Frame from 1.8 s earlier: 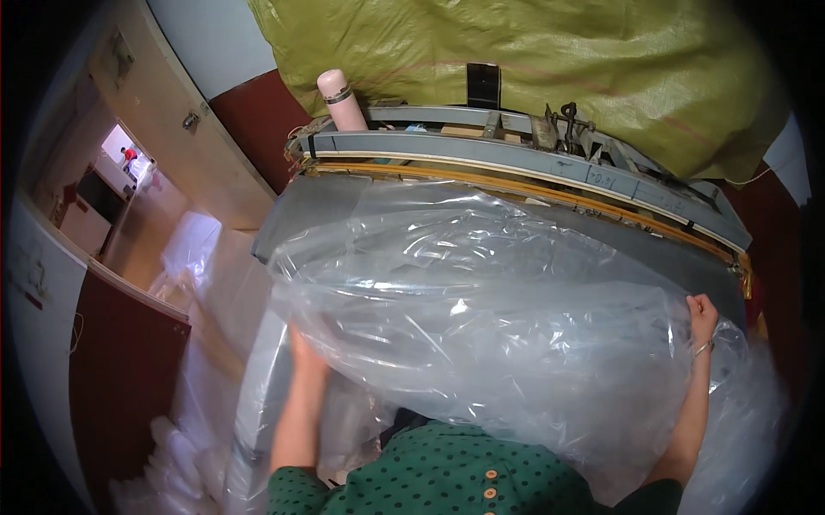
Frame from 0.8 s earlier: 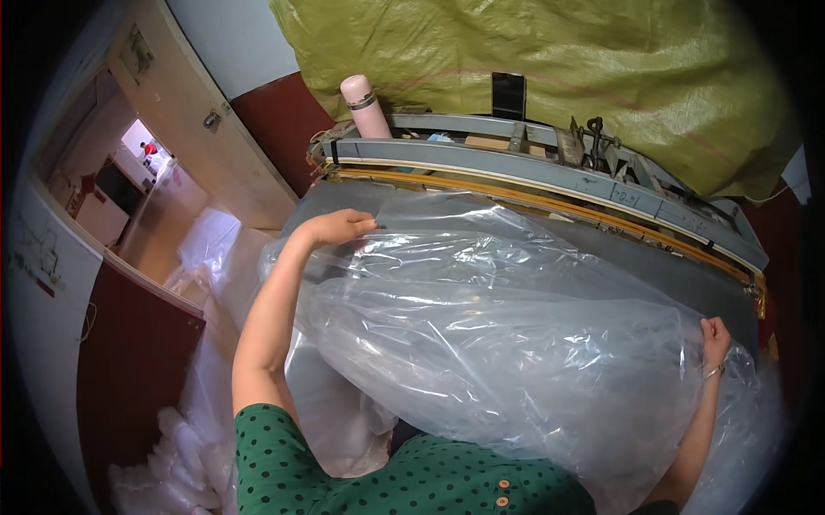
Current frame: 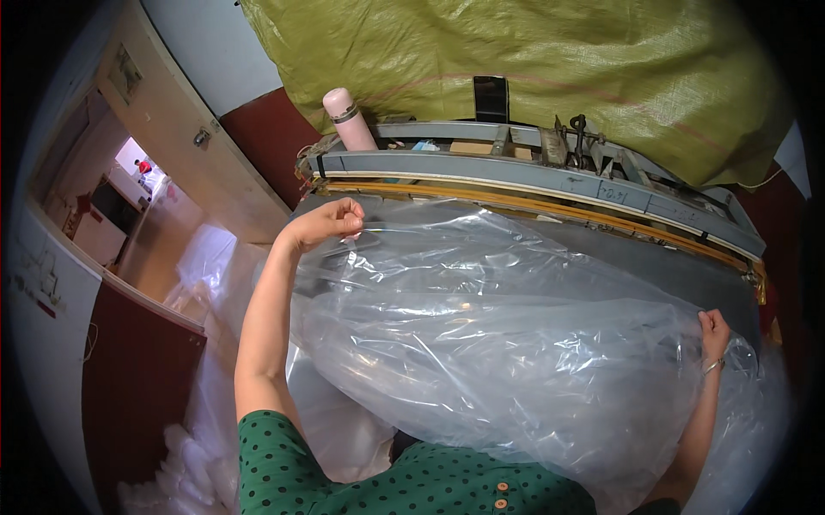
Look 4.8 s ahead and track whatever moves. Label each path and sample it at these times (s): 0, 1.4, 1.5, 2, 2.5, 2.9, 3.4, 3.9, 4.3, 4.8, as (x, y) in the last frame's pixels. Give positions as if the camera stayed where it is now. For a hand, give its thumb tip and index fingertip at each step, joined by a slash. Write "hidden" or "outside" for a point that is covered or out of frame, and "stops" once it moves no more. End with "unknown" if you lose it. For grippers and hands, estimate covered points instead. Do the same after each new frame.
large clear plastic sheet: (503, 341) (513, 369) (514, 369) (536, 350) (531, 324) (530, 322) (530, 324) (524, 359) (525, 377) (559, 348)
left hand: (363, 226)/(360, 222) (415, 240)/(407, 235) (418, 235)/(410, 229) (401, 208)/(398, 211) (374, 189)/(374, 196) (372, 189)/(366, 193) (365, 203)/(357, 203) (417, 244)/(432, 241) (436, 270)/(463, 249) (419, 357)/(423, 338)
right hand: (703, 313)/(707, 324) (720, 384)/(722, 393) (724, 382)/(725, 391) (738, 322)/(737, 327) (708, 256)/(707, 262) (708, 254)/(708, 262) (706, 263)/(707, 271) (706, 389)/(707, 392) (538, 255)/(539, 229) (728, 228)/(727, 223)

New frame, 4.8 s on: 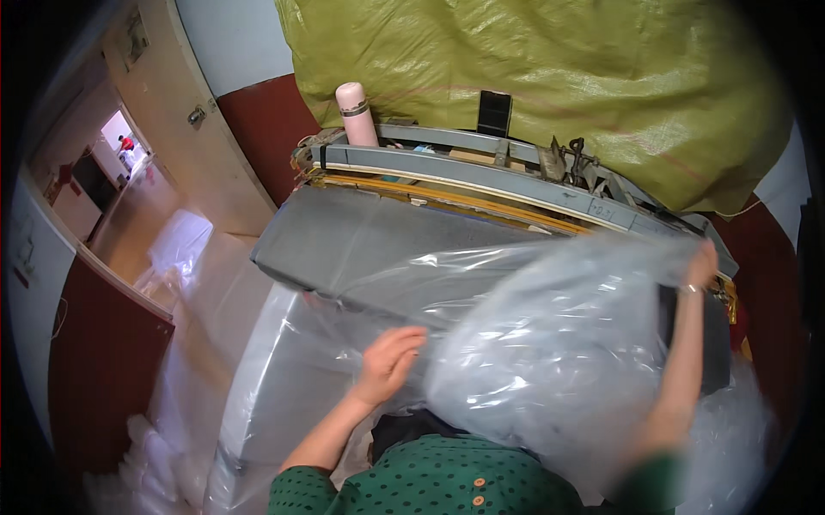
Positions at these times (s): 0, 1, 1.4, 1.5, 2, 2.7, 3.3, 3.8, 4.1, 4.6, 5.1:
large clear plastic sheet: (541, 348) (520, 366) (532, 369) (519, 377) (533, 374) (531, 379) (486, 332) (486, 344) (484, 349) (508, 359) (542, 334)
left hand: (411, 351)/(415, 332) (339, 253)/(320, 233) (359, 277)/(356, 278) (421, 392)/(422, 387) (374, 336)/(373, 343) (472, 398)/(465, 346) (154, 150)/(150, 131) (288, 264)/(283, 248) (375, 260)/(378, 241) (394, 239)/(393, 229) (343, 159)/(345, 170)
right hand: (700, 245)/(700, 241) (724, 342)/(722, 350) (726, 345)/(724, 354) (726, 343)/(724, 352) (724, 339)/(722, 346) (725, 336)/(723, 344) (722, 336)/(719, 343) (722, 341)/(721, 348) (720, 341)/(720, 346) (754, 366)/(751, 367) (751, 308)/(743, 317)

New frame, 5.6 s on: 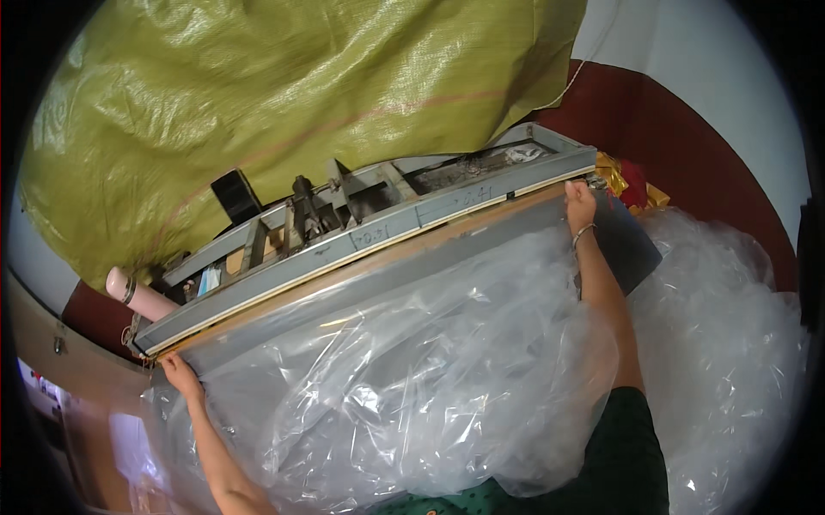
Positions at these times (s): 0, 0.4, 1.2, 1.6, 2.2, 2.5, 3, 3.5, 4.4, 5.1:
large clear plastic sheet: (406, 380) (403, 373) (351, 419) (339, 428) (391, 421) (399, 427) (400, 412) (385, 384) (396, 405) (385, 461)
left hand: (174, 351)/(177, 356) (173, 348)/(174, 353) (151, 409)/(149, 410) (208, 418)/(193, 407) (257, 401)/(237, 375) (235, 363)/(226, 351) (223, 338)/(221, 341) (188, 338)/(191, 344) (212, 368)/(212, 368) (265, 414)/(230, 361)
right hand: (570, 184)/(571, 193) (572, 182)/(576, 185) (355, 270)/(355, 257) (474, 307)/(486, 305) (607, 324)/(613, 326) (619, 318)/(625, 320) (618, 275)/(621, 281) (527, 196)/(530, 202) (614, 259)/(620, 270) (568, 290)/(570, 288)

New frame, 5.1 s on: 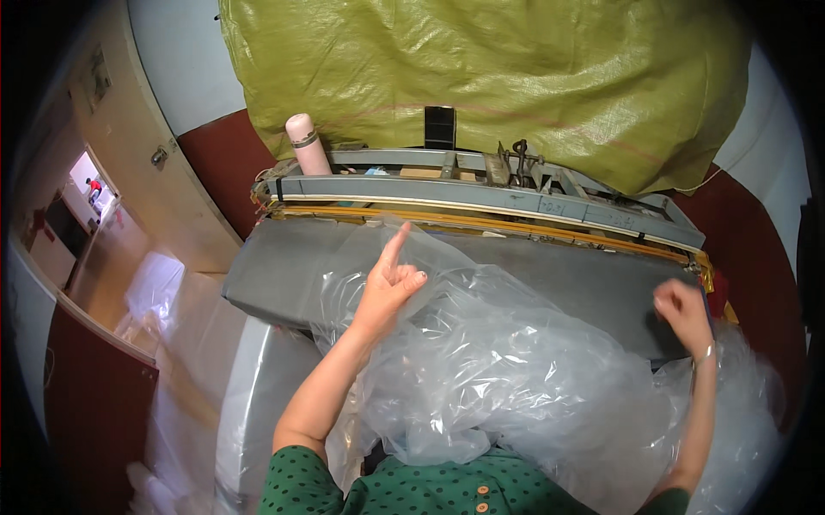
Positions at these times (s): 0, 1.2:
large clear plastic sheet: (490, 367) (416, 372)
left hand: (427, 277)/(403, 230) (228, 414)/(236, 410)
right hand: (656, 308)/(658, 308) (537, 162)/(532, 169)

